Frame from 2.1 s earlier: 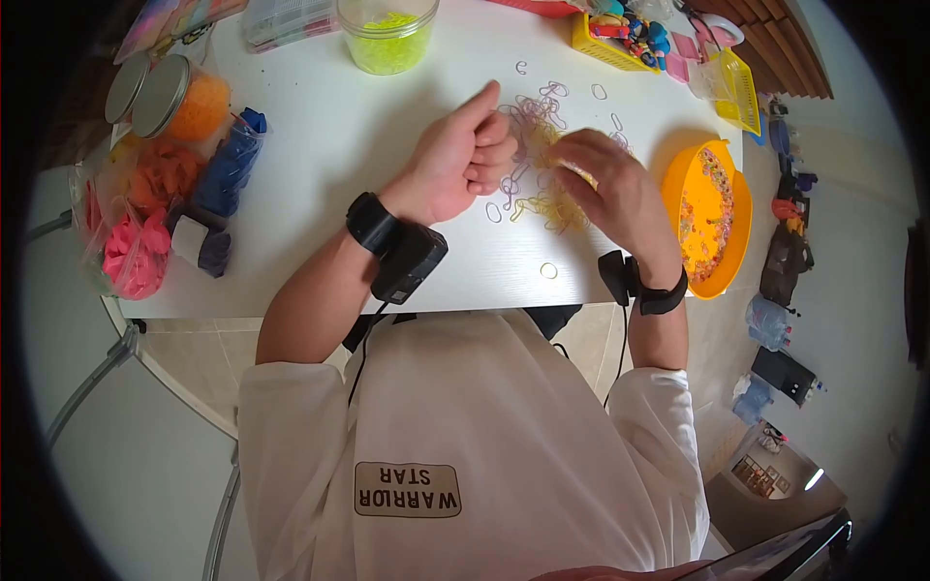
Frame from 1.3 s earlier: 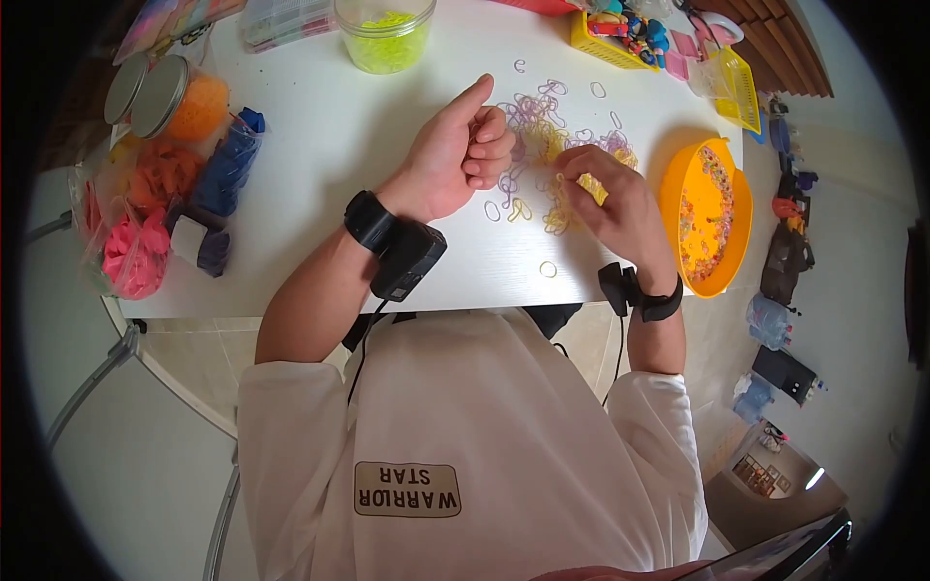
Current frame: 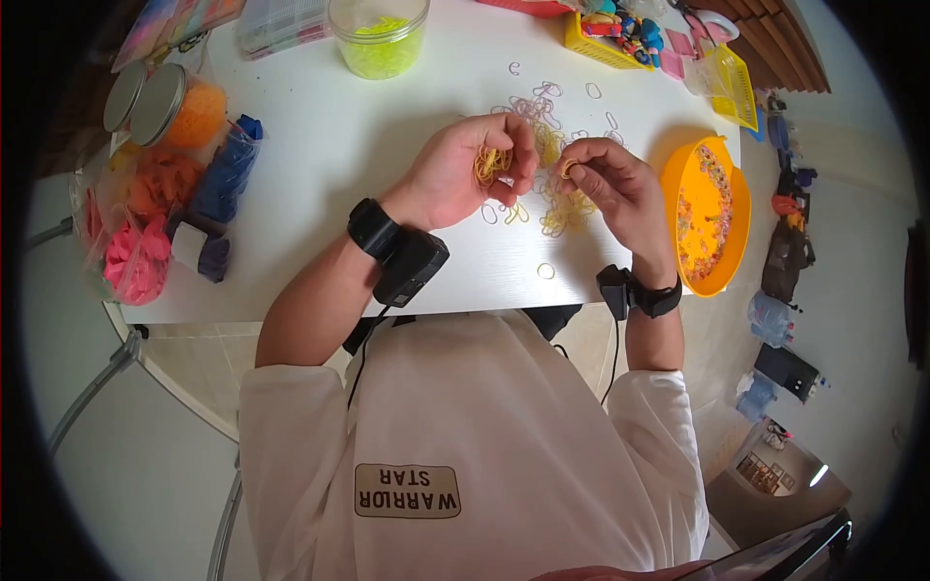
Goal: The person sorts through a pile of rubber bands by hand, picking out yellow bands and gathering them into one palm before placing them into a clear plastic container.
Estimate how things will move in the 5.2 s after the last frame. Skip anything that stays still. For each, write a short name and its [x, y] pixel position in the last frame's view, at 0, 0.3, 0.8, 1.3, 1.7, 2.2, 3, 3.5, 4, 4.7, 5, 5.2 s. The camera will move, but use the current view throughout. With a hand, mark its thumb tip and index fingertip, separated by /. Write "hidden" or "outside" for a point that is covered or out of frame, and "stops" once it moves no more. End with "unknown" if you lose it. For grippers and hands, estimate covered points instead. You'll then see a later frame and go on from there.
bunch of yellow rubber bands: [491, 164] [490, 162] [488, 159] [486, 156] [483, 152] [477, 164] hidden hidden [501, 177] [501, 189] stops
yellow rubber band: [516, 214] [516, 214] [516, 214] [516, 214] [516, 214] [516, 214] hidden hidden [554, 183] [545, 185] [526, 177] hidden
left hand: [515, 130]/[519, 150] [524, 135]/[535, 152] [548, 161]/[546, 165] [499, 124]/[497, 138] [505, 113]/[504, 139] [503, 99]/[490, 154] [495, 86]/[482, 142] [469, 73]/[455, 143] [528, 123]/[520, 175] [533, 146]/[538, 184] stops
right hand: [571, 172]/[563, 159] [569, 178]/[562, 155] [558, 177]/[556, 165] [571, 172]/[569, 163] [571, 174]/[568, 166] [560, 168]/[555, 157] [527, 221]/[520, 197] [528, 210]/[521, 202] [561, 182]/[561, 165] [556, 178]/[558, 159] [545, 177]/[548, 160] [564, 177]/[566, 164]

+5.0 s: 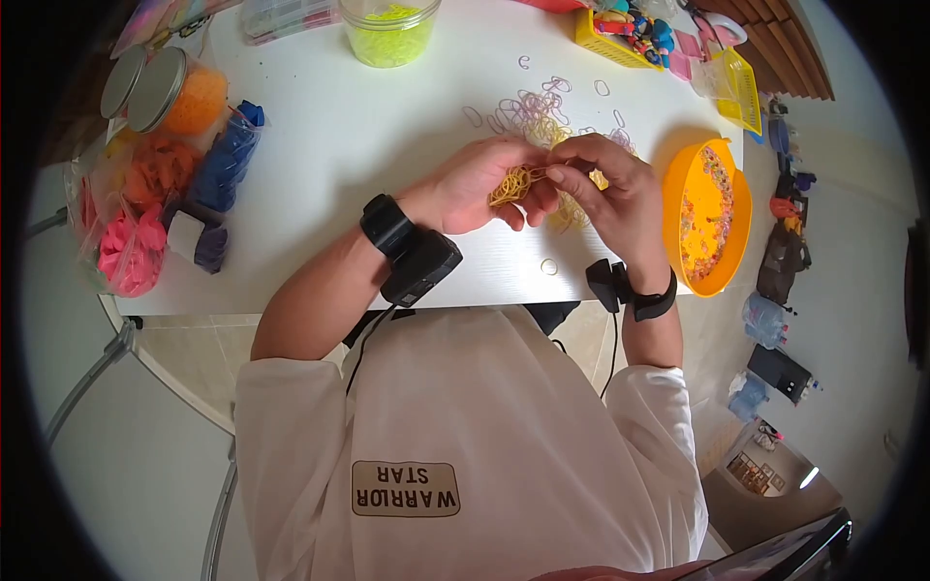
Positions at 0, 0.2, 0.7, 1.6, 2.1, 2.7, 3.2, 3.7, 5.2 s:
bunch of yellow rubber bands: [510, 186] [513, 182] [512, 180] [514, 179] [503, 162] hidden hidden hidden hidden
yellow rubber band: hidden hidden hidden hidden hidden [581, 201] [577, 199] [551, 180] hidden
left hand: [548, 148]/[556, 183] [543, 147]/[550, 184] [539, 144]/[563, 155] [543, 135]/[532, 171] [525, 102]/[517, 142] [563, 157]/[528, 186] [579, 191]/[562, 207] [556, 161]/[547, 172] [518, 94]/[489, 153]
right hand: [556, 173]/[559, 157] [574, 175]/[577, 161] [557, 277]/[556, 264] [590, 190]/[588, 170] [607, 203]/[607, 190] [579, 211]/[578, 203] [569, 215]/[566, 210] [586, 194]/[585, 190] [599, 212]/[599, 203]

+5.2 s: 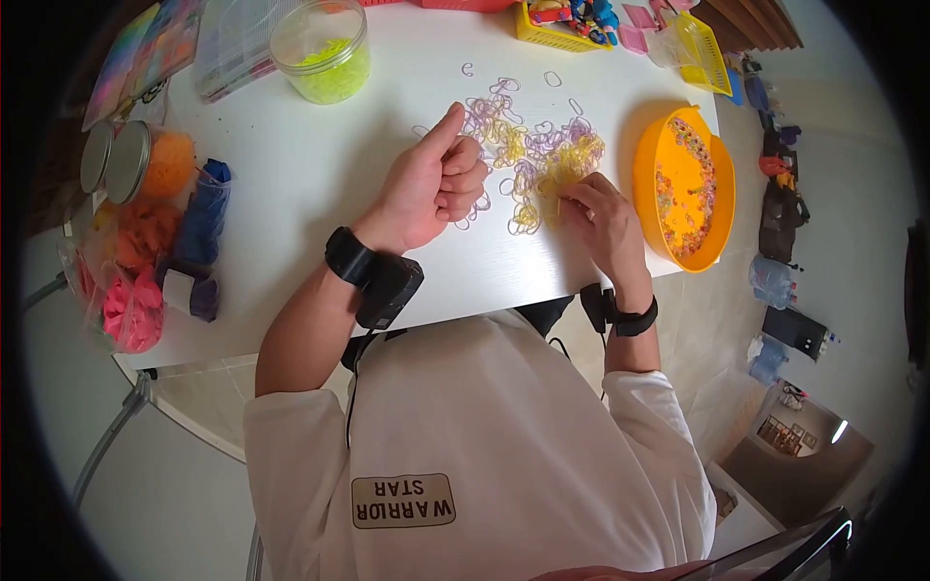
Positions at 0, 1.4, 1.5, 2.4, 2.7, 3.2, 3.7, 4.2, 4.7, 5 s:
bunch of yellow rubber bands: hidden hidden [459, 171] [461, 181] [466, 185] [475, 199] [473, 197] [470, 195] [468, 193] [473, 202]
yellow rubber band: hidden hidden hidden hidden hidden hidden hidden hidden [535, 191] [503, 187]
left hand: [456, 106]/[437, 171] [467, 116]/[453, 169] [477, 122]/[463, 172] [483, 142]/[475, 175] [492, 154]/[503, 174] [500, 156]/[520, 187] [485, 130]/[468, 182] [456, 106]/[434, 171] [487, 134]/[491, 185] [493, 144]/[504, 187]
right hand: [567, 206]/[565, 197] [584, 198]/[585, 188] [582, 194]/[584, 186] [572, 199]/[574, 187] [576, 201]/[576, 190] [547, 203]/[545, 187] [575, 179]/[569, 163] [562, 197]/[560, 185] [544, 201]/[545, 187] [511, 213]/[505, 191]

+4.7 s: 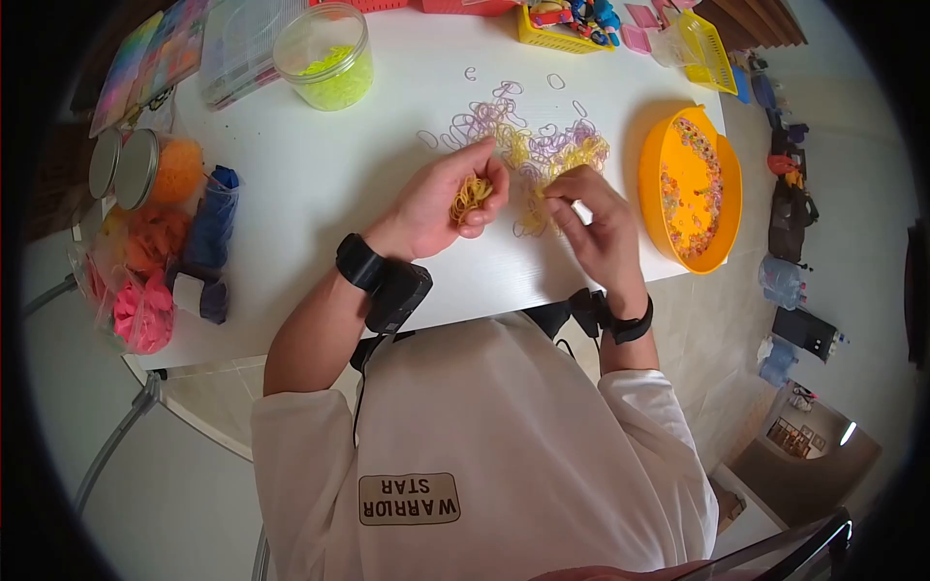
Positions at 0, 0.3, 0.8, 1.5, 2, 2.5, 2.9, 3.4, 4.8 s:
yellow rubber band: [538, 195] [506, 191] hidden hidden hidden hidden hidden hidden hidden
left hand: [489, 139]/[493, 189] [495, 148]/[507, 191] [489, 150]/[471, 177] [474, 123]/[458, 180] [498, 151]/[507, 190] [482, 130]/[463, 182] [464, 116]/[439, 176] [469, 121]/[446, 178] [490, 138]/[479, 192]
right hand: [547, 204]/[547, 191] [514, 217]/[507, 195] [584, 207]/[582, 196] [580, 205]/[580, 194] [521, 217]/[515, 197] [572, 198]/[567, 184] [560, 214]/[559, 203] [569, 204]/[571, 198] [563, 185]/[556, 169]

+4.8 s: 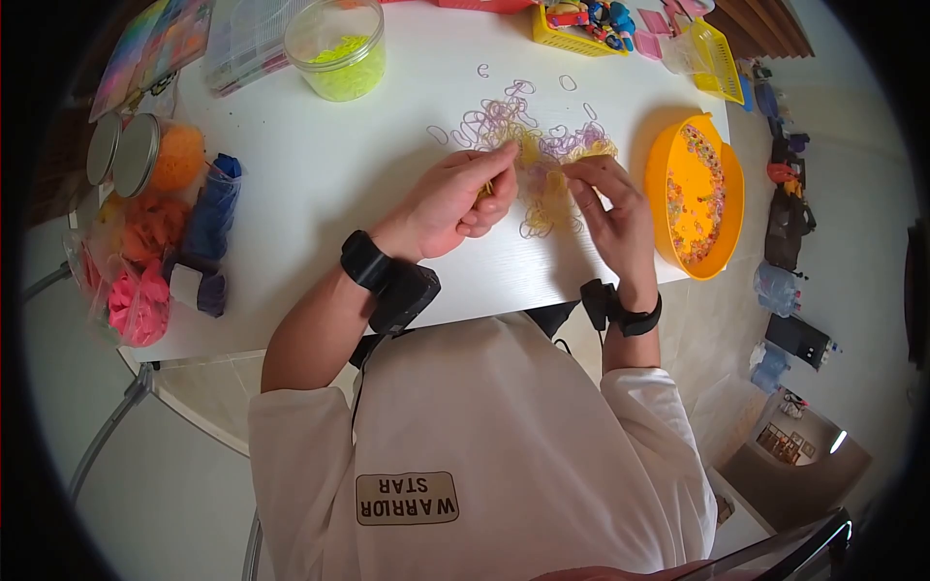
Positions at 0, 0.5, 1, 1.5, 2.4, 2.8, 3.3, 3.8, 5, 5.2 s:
bunch of yellow rubber bands: [487, 189] hidden hidden hidden hidden hidden [491, 209] hidden hidden [485, 194]
left hand: [505, 137]/[492, 191] [484, 118]/[456, 175] [490, 126]/[467, 174] [499, 135]/[478, 179] [490, 123]/[466, 178] [490, 122]/[466, 177] [518, 153]/[528, 202] [499, 132]/[475, 184] [501, 136]/[477, 180] [509, 146]/[487, 188]
right hand: [574, 188]/[568, 171] [561, 209]/[565, 198] [579, 204]/[578, 194] [589, 210]/[592, 201] [583, 206]/[580, 194] [563, 212]/[563, 203] [539, 211]/[537, 193] [575, 208]/[573, 197] [584, 207]/[579, 195] [582, 205]/[576, 193]

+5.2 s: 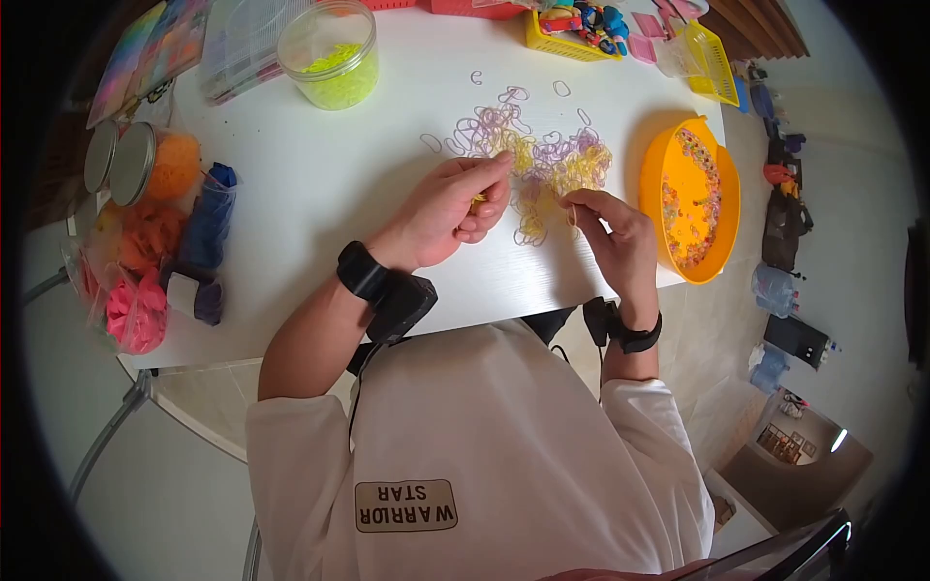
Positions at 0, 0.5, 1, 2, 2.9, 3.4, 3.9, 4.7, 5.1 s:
left hand: [501, 154]/[480, 196] [499, 153]/[483, 195] [492, 143]/[474, 185] [505, 160]/[520, 197] [485, 130]/[458, 184] [512, 167]/[518, 210] [479, 131]/[468, 177] [498, 158]/[513, 171] [482, 132]/[474, 186]
right hand: [576, 211]/[570, 200] [586, 206]/[574, 193] [562, 223]/[559, 209] [516, 230]/[514, 210] [558, 223]/[556, 207] [517, 217]/[513, 195] [581, 221]/[579, 204] stops

